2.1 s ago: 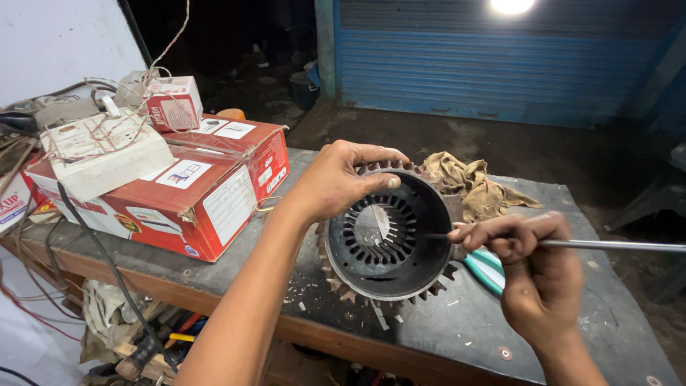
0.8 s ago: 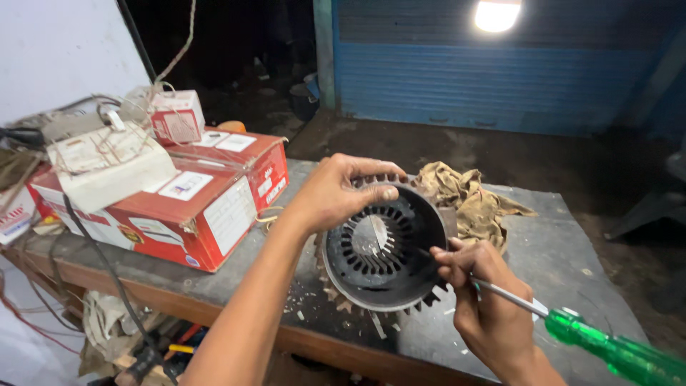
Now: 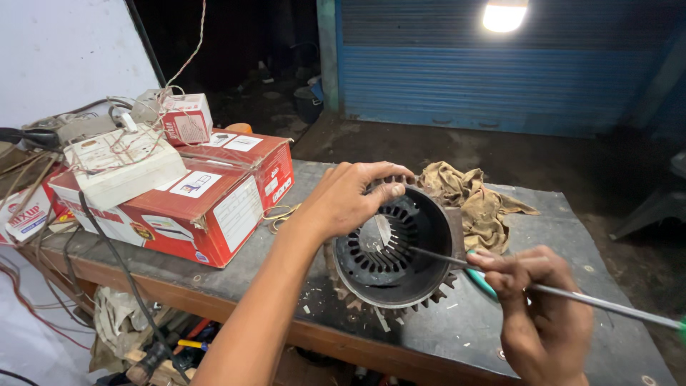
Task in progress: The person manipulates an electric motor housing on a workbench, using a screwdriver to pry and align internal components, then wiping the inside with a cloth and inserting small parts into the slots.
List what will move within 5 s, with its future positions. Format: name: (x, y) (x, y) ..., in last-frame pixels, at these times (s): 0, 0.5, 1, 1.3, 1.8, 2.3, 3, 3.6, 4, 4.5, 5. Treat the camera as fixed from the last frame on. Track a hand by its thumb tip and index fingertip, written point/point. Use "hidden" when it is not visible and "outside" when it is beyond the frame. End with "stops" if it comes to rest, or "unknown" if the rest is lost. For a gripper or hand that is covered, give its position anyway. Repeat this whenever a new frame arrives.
green-handled screwdriver: (595, 302) (592, 303) (523, 328) (492, 343) (598, 288) (567, 261) (577, 274) (580, 287) (521, 312) (545, 313) (536, 307)
right hand: (498, 270)/(507, 278) (484, 280)/(498, 285) (443, 291)/(443, 303) (427, 292)/(440, 297) (493, 246)/(500, 250) (462, 226)/(477, 233) (462, 229)/(477, 238) (467, 243)/(480, 249) (430, 254)/(433, 262) (444, 260)/(456, 266) (431, 270)/(451, 274)

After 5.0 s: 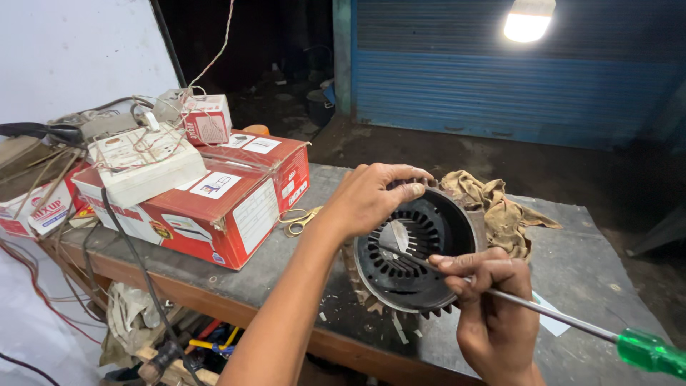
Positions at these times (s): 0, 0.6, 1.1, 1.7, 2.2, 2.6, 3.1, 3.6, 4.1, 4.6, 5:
green-handled screwdriver: (563, 318) (522, 313) (589, 308) (505, 315) (604, 281) (566, 304) (405, 336) (542, 369) (634, 279) (584, 277) (583, 284)
left hand: (420, 190)/(427, 180) (425, 194)/(431, 182) (430, 203)/(437, 186) (430, 201)/(434, 186) (426, 192)/(431, 179) (423, 189)/(430, 179) (422, 191)/(429, 180) (420, 188)/(425, 178) (422, 190)/(427, 179) stops
right hand: (453, 277)/(474, 281) (423, 269)/(427, 270) (466, 269)/(476, 274) (416, 263)/(414, 265) (475, 268)/(488, 271) (443, 277)/(448, 284) (393, 294)/(389, 284) (430, 304)/(440, 303) (509, 245)/(531, 249) (465, 241)/(483, 249) (473, 240)/(488, 245)

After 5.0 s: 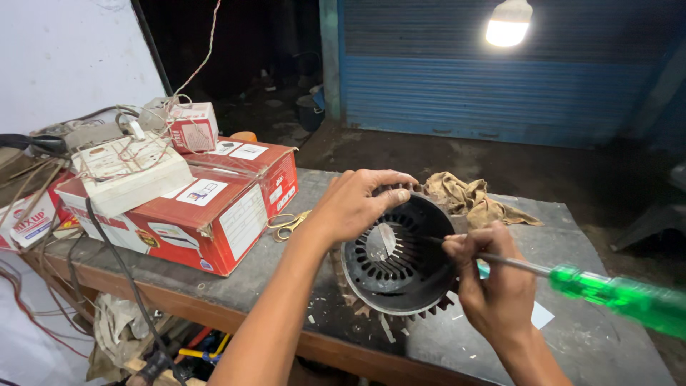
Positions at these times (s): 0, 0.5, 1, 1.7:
green-handled screwdriver: (557, 277) (559, 256) (558, 250) (555, 258)

